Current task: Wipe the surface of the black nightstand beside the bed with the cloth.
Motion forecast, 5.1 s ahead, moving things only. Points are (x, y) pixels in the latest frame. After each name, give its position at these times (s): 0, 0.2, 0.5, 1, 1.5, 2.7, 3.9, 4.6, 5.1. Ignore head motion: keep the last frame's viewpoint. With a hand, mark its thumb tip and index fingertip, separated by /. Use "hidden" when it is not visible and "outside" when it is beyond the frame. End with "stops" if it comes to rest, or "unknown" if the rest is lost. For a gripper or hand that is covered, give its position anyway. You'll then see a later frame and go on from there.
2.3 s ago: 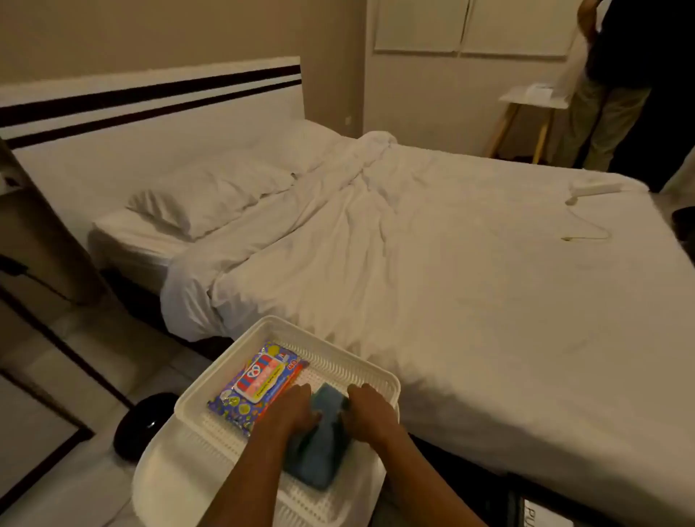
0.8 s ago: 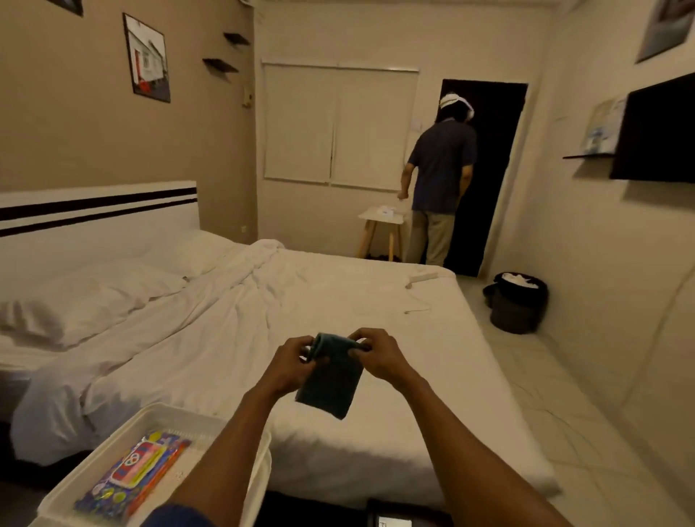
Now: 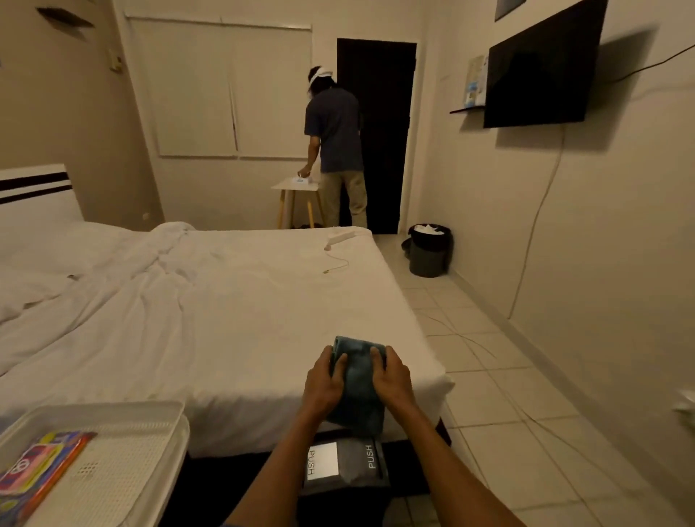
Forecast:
folded blue cloth: (358, 385) (363, 399) (355, 440) (349, 457) (346, 456) (350, 453) (352, 452) (358, 474) (352, 469)
left hand: (345, 355)/(345, 361) (352, 371)/(350, 376) (348, 411)/(345, 416) (341, 439)/(338, 439) (325, 448)/(320, 433) (325, 456)/(319, 432) stops
right hand: (373, 347)/(371, 353) (375, 362)/(375, 372) (366, 406)/(370, 412) (355, 430)/(360, 432) (342, 444)/(347, 423) (341, 459)/(351, 431) (344, 452)/(344, 432) (357, 494)/(345, 466) (342, 482)/(344, 457)

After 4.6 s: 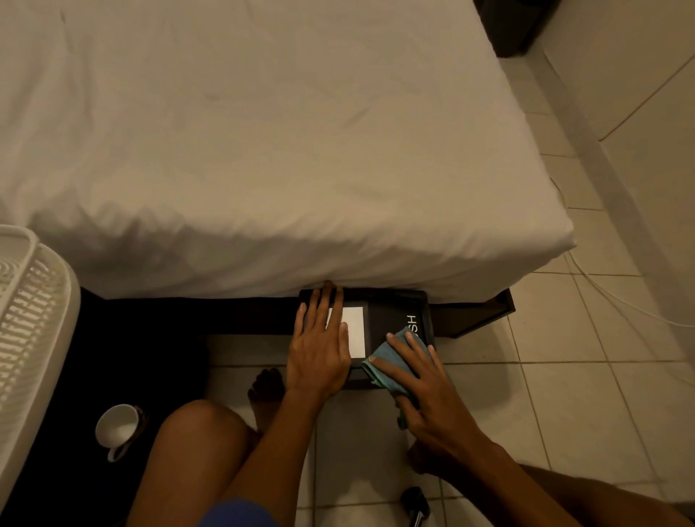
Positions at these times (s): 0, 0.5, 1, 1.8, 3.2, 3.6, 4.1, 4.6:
folded blue cloth: (396, 364) (388, 357) (399, 331) (397, 338) (405, 347) (410, 347) (417, 348) (421, 347)
right hand: (391, 389)/(377, 351) (371, 374)/(375, 335) (382, 328)/(394, 296) (377, 344)/(392, 310) (389, 354)/(406, 322) (402, 350)/(423, 319) (401, 355)/(429, 329) (411, 351)/(439, 323)

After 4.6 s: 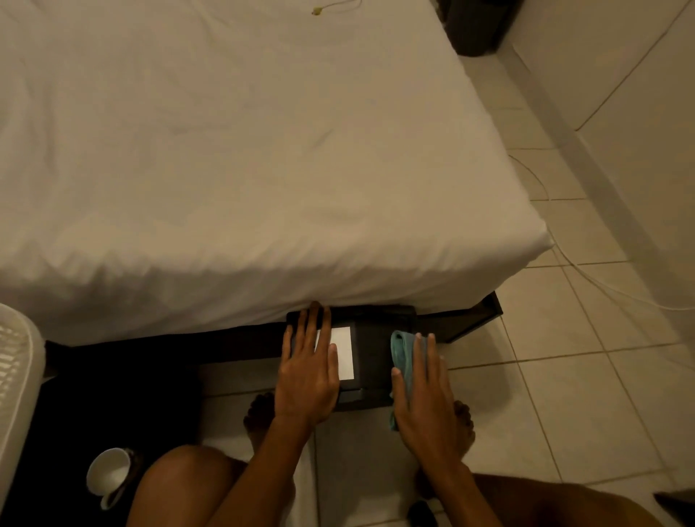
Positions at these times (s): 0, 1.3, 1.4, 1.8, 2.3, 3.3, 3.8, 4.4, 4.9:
folded blue cloth: (405, 364) (400, 338) (393, 340) (399, 333) (398, 331) (396, 335) (390, 350) (388, 365) (397, 343)
right hand: (394, 370)/(422, 337) (373, 342)/(381, 310) (374, 347)/(376, 311) (379, 335)/(387, 310) (387, 332)/(395, 303) (384, 333)/(394, 309) (372, 357)/(370, 320) (368, 384)/(371, 342) (382, 346)/(388, 312)

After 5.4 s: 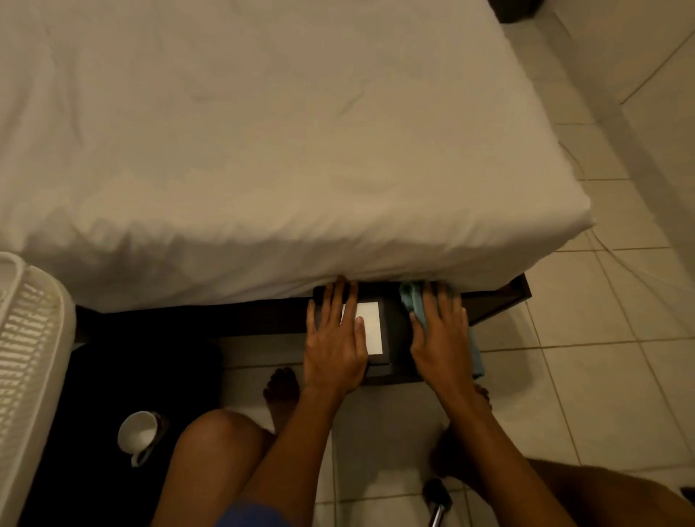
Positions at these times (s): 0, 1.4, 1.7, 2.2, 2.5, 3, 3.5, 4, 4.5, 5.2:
right hand: (416, 320)/(429, 287) (442, 303)/(451, 285) (433, 312)/(455, 290) (423, 326)/(437, 293) (425, 336)/(441, 303) (423, 329)/(439, 295) (426, 327)/(438, 291) (412, 321)/(425, 286) (417, 319)/(432, 290) (413, 322)/(430, 293)

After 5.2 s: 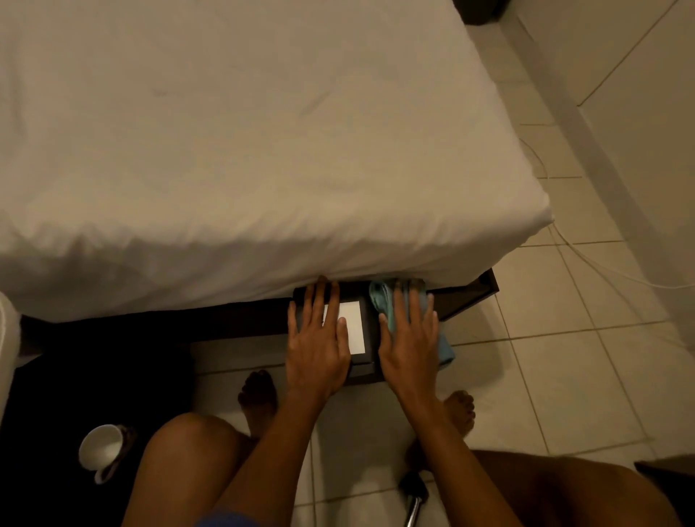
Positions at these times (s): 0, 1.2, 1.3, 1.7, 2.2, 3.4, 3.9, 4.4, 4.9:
folded blue cloth: (402, 313) (396, 304) (390, 311) (394, 310) (394, 313) (409, 328) (419, 304) (428, 325) (410, 351)
right hand: (386, 320)/(402, 291) (383, 308)/(390, 286) (373, 321)/(376, 290) (385, 318)/(380, 284) (382, 324)/(379, 288) (402, 351)/(408, 309) (413, 313)/(419, 285) (422, 338)/(435, 305) (399, 369)/(407, 327)

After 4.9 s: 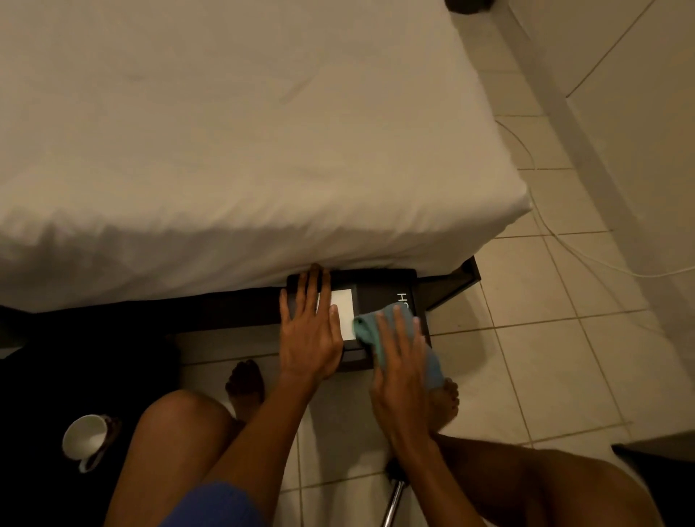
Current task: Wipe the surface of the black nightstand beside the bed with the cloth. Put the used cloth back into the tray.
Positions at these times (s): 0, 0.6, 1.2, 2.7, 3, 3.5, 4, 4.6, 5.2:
folded blue cloth: (389, 337) (402, 327) (403, 308) (390, 293) (389, 293) (406, 303) (397, 324) (400, 334) (411, 344)
left hand: (331, 307)/(320, 271) (334, 307)/(321, 271) (334, 307)/(323, 271) (334, 304)/(326, 270) (335, 305)/(325, 271) (334, 305)/(325, 270) (335, 306)/(327, 270) (345, 305)/(331, 269) (396, 318)/(397, 278)
right hand: (378, 355)/(385, 313) (390, 344)/(406, 307) (390, 318)/(400, 283) (386, 302)/(390, 266) (385, 306)/(383, 269) (403, 322)/(408, 281) (378, 341)/(385, 299) (402, 301)/(412, 297) (421, 338)/(441, 341)

